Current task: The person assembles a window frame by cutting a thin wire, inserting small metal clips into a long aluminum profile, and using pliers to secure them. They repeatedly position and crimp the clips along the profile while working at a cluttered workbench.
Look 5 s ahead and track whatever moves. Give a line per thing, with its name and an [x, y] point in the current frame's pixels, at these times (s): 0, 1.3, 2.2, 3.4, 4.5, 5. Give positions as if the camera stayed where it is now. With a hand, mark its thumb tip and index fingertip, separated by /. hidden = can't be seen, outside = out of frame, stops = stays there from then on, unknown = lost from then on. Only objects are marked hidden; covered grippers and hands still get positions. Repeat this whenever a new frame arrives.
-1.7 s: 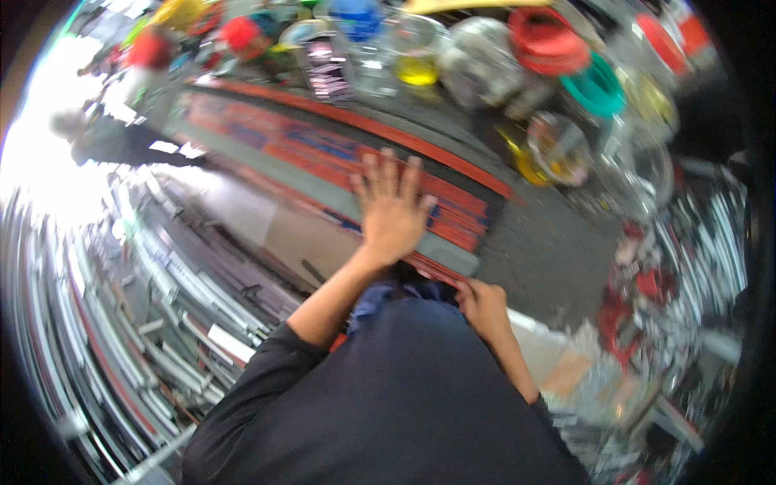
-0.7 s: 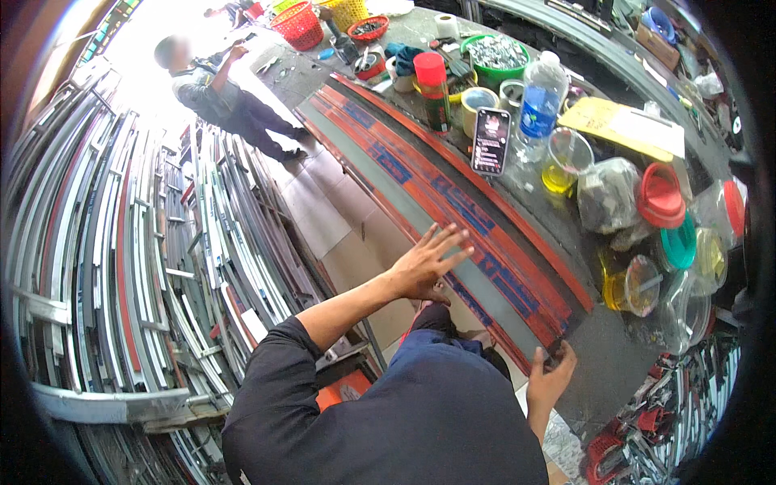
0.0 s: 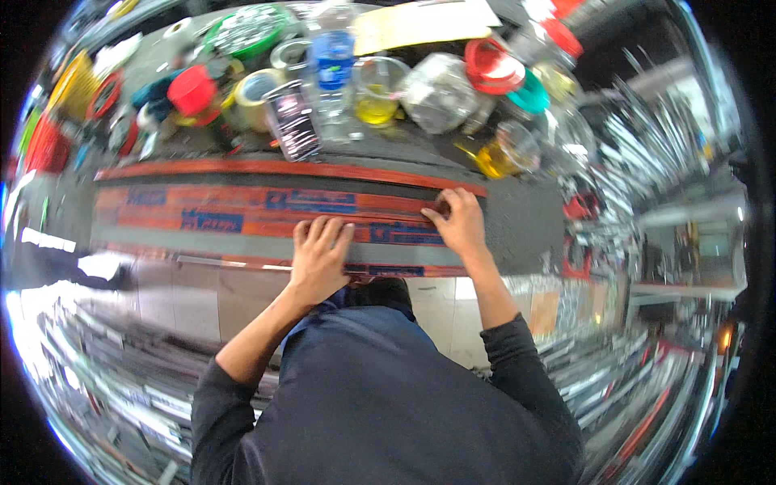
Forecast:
left hand: [344, 270]/[350, 225] [387, 248]/[400, 203] [349, 224]/[344, 199] [101, 294]/[104, 289] [70, 206]/[74, 209] unknown
right hand: [430, 212]/[442, 205] [477, 269]/[460, 281] [455, 189]/[454, 195] [108, 197]/[108, 190] [73, 199]/[71, 196] [25, 233]/[24, 206]

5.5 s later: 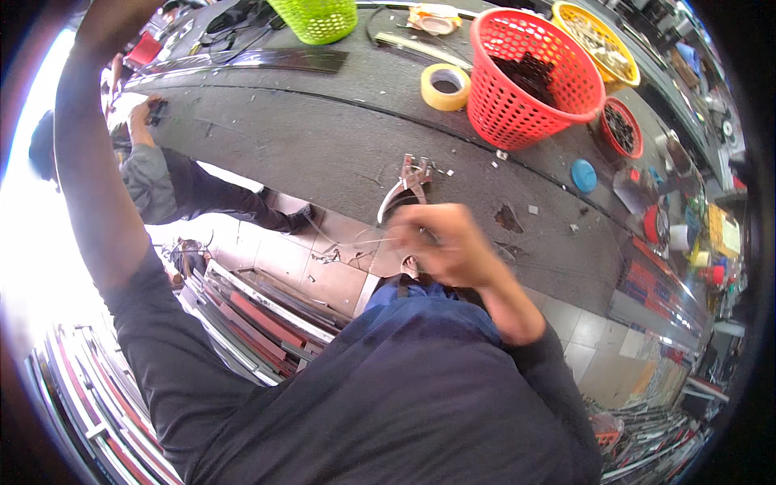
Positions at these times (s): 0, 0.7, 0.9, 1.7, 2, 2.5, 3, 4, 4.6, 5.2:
thin gray wire: [346, 241] [450, 294] [412, 262] [318, 183] [325, 201] [426, 263] [524, 323] [547, 305] [601, 304] [600, 312]
small black clip: [583, 211] [583, 211] [583, 211] [583, 211] [583, 211] [583, 211] [583, 211] [584, 209] [633, 299] [629, 310]
left hand: outside [201, 64]/[201, 62] [220, 94]/[221, 89] [252, 120]/[254, 113] [260, 126]/[262, 121] [276, 122]/[271, 107] [536, 272]/[547, 267] [562, 206]/[560, 194] [611, 286]/[610, 285] [608, 296]/[608, 297]
right hand: [400, 241]/[400, 243] [656, 404]/[651, 402] [628, 369]/[624, 368] [607, 375]/[601, 379] [606, 384]/[599, 387] [615, 389]/[605, 395] [592, 347]/[591, 343] [584, 316]/[583, 313] [622, 320]/[624, 318] [620, 328]/[621, 328]

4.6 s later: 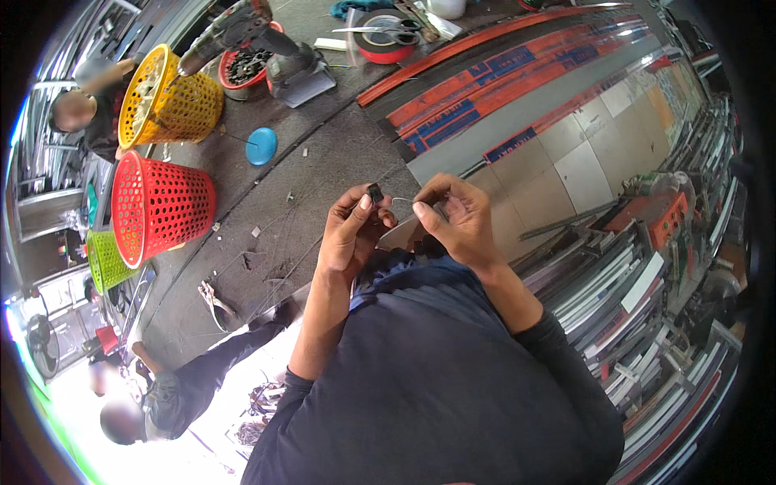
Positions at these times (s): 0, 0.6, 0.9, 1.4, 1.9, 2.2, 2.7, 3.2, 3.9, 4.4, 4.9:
green-handled pliers: [421, 21] [421, 21] [421, 21] [421, 21] [421, 21] [421, 21] [421, 21] [421, 21] [429, 14] [430, 18] outside
thin gray wire: [401, 204] [423, 206] [425, 205] [432, 205] [426, 222] [432, 223] [436, 210] [327, 229] [340, 228] [321, 241] [332, 238]
small black clip: [375, 193] [406, 194] [416, 197] [429, 210] [427, 219] [436, 222] [445, 211] hidden hidden hidden hidden
left hand: [360, 199]/[370, 190] [385, 198]/[395, 192] [399, 203]/[408, 196] [427, 206]/[428, 204] [419, 214]/[424, 215] [426, 211]/[426, 215] [433, 209]/[431, 200] [363, 160]/[385, 147] [380, 130]/[383, 148] [387, 104]/[359, 110] [389, 105]/[369, 112]
right hand: [417, 209]/[418, 203] [435, 213]/[438, 210] [438, 212]/[442, 212] [442, 210]/[448, 205] [436, 223]/[438, 217] [439, 225]/[441, 216] [442, 214]/[435, 216] [375, 173]/[375, 166] [446, 33]/[455, 30] [435, 27]/[445, 29] [454, 31]/[438, 26]

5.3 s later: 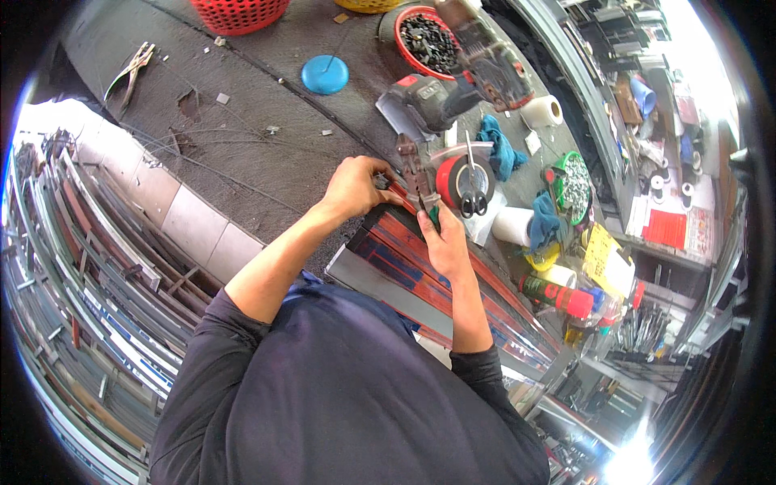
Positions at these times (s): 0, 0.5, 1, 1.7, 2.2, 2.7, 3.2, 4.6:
green-handled pliers: [420, 182] [427, 187] [410, 160] [424, 159] [504, 224] [486, 218] stops
thin gray wire: [236, 179] [249, 185] [255, 191] [257, 192] [254, 191] [263, 194] [242, 181] [360, 280]
small black clip: [383, 182] [391, 188] [402, 196] [398, 199] hidden hidden hidden hidden
left hand: [399, 203]/[388, 178] [411, 205]/[395, 186] [415, 215]/[409, 198] [411, 216]/[403, 202] [374, 170]/[374, 173] [374, 200]/[389, 208] [314, 242]/[332, 245] [358, 275]/[367, 274]
right hand: [420, 212]/[423, 204] [440, 218]/[450, 204] [453, 193]/[464, 178] [457, 183]/[467, 166] [500, 240]/[488, 245] [380, 241]/[392, 233] [315, 266]/[310, 262] [355, 283]/[355, 278]

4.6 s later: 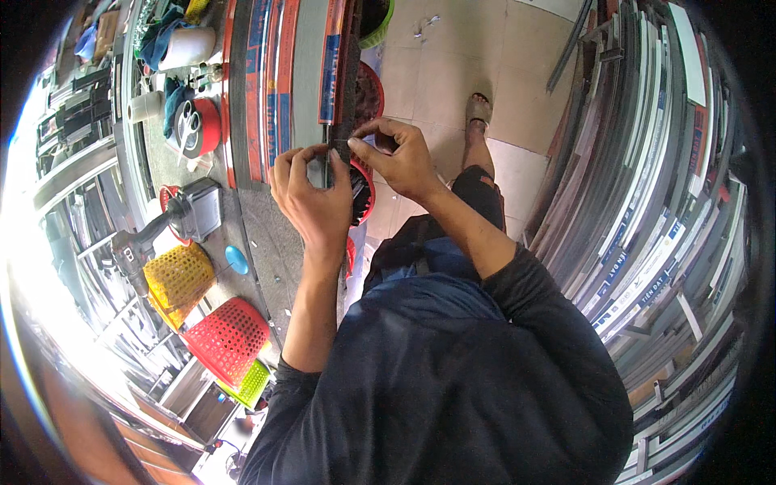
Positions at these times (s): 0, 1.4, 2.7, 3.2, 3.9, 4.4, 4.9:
thin gray wire: [341, 143] [335, 147] [330, 150] [350, 140] [336, 160] [336, 150] [335, 148]
right hand: [349, 146]/[352, 141] [336, 148]/[336, 142] [339, 153]/[341, 148] [354, 144]/[357, 136] [338, 155]/[339, 145] stops

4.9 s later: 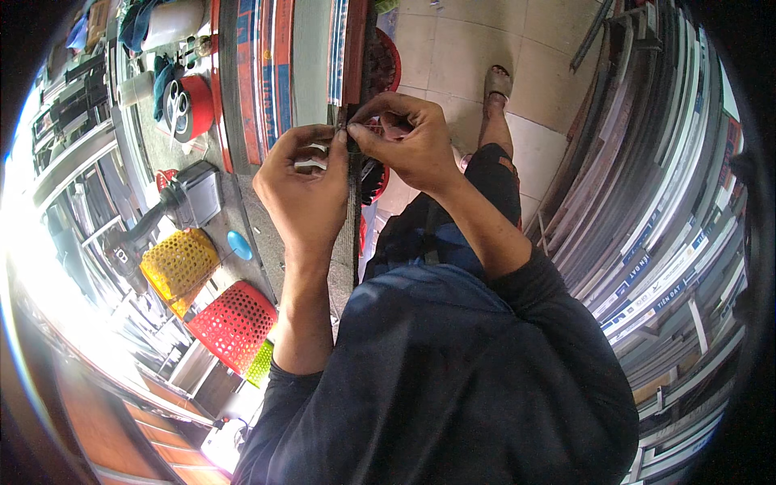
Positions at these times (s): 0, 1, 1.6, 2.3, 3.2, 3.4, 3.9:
thin gray wire: [346, 127] [347, 125] [346, 128] [351, 128] [343, 120] [310, 133] [311, 294]
left hand: [340, 133]/[328, 130] [337, 131]/[327, 128] [337, 133]/[326, 129] [344, 138]/[319, 120] [329, 128]/[324, 118] [255, 166]/[248, 161] [311, 298]/[304, 295]
right hand: [352, 135]/[356, 128] [352, 130]/[359, 124] [348, 130]/[355, 122] [347, 129]/[354, 121] [348, 128]/[360, 117] [363, 136]/[374, 88] [306, 287]/[301, 283]

